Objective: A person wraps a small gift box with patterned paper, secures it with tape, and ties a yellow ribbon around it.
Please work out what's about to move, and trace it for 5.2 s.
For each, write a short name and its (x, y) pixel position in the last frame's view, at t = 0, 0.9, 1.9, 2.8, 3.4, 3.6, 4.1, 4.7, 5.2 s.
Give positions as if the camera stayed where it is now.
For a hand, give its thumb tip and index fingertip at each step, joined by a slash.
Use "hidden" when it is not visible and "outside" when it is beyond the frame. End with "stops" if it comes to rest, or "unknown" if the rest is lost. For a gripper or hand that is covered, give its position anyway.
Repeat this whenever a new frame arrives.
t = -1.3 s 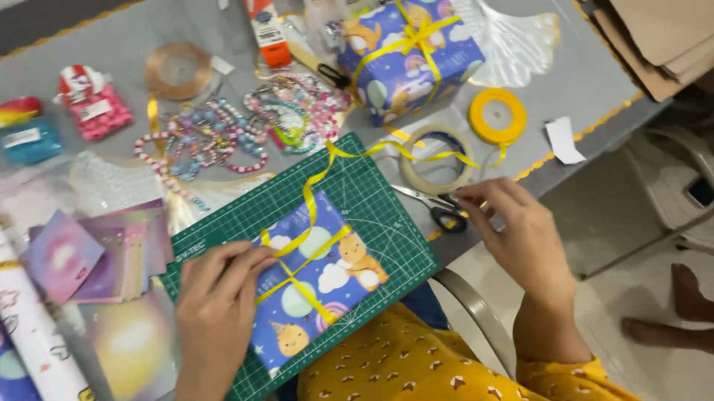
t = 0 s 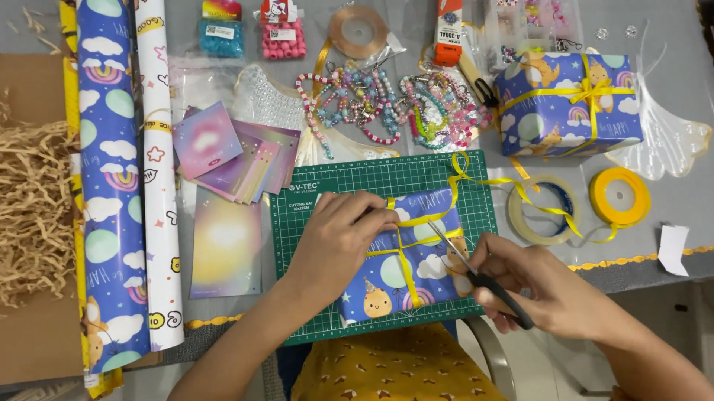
small gift box in blue patterned paper: (404, 258) (399, 257) (400, 257) (404, 266) (404, 257) (418, 265) (419, 266) (416, 268) (407, 273)
black-handled scissors: (480, 275) (468, 265) (532, 208) stops
length of yellow ribbon: (400, 245) (400, 245) (400, 243) (382, 255) (389, 253) (402, 273) (416, 267) (401, 270) (399, 266)
left hand: (391, 227)/(393, 220) (390, 223)/(396, 218) (385, 220)/(391, 216) (378, 254)/(381, 245) (369, 264)/(370, 254) (381, 290)/(379, 279) (394, 277)/(395, 269) (389, 267)/(382, 268) (393, 258)/(387, 258)
right hand: (476, 292)/(478, 282) (466, 279)/(471, 277) (411, 248)/(427, 236) (392, 259)/(399, 254) (412, 246)/(408, 243) (417, 265)/(411, 255) (431, 262)/(433, 254) (408, 275)/(408, 268) (398, 272)/(399, 268)

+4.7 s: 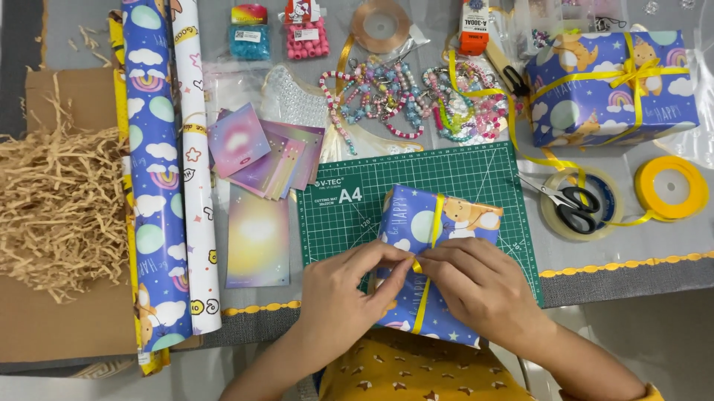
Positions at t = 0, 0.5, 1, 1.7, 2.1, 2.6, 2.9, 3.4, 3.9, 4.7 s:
small gift box in blue patterned paper: (435, 264) (425, 270) (416, 271) (416, 273) (415, 274) (413, 277) (409, 277) (403, 278) (405, 272) (412, 267)
length of yellow ribbon: (419, 266) (417, 262) (411, 255) (407, 254) (405, 266) (396, 270) (398, 267) (394, 263) (402, 264) (401, 265)
left hand: (407, 263)/(400, 264) (411, 254)/(405, 254) (401, 260)/(389, 231) (409, 271)/(390, 244) (406, 268)/(377, 228) (399, 273)/(373, 229) (381, 265)/(379, 229) (383, 254)/(389, 254) (349, 240)/(366, 242) (378, 236)/(382, 242)
right hand: (427, 271)/(427, 265) (416, 268)/(418, 264) (415, 262)/(421, 253) (412, 260)/(410, 248) (411, 263)/(403, 251) (407, 268)/(401, 259) (422, 257)/(400, 263) (400, 273)/(394, 258) (419, 270)/(412, 271) (414, 294)/(405, 277)

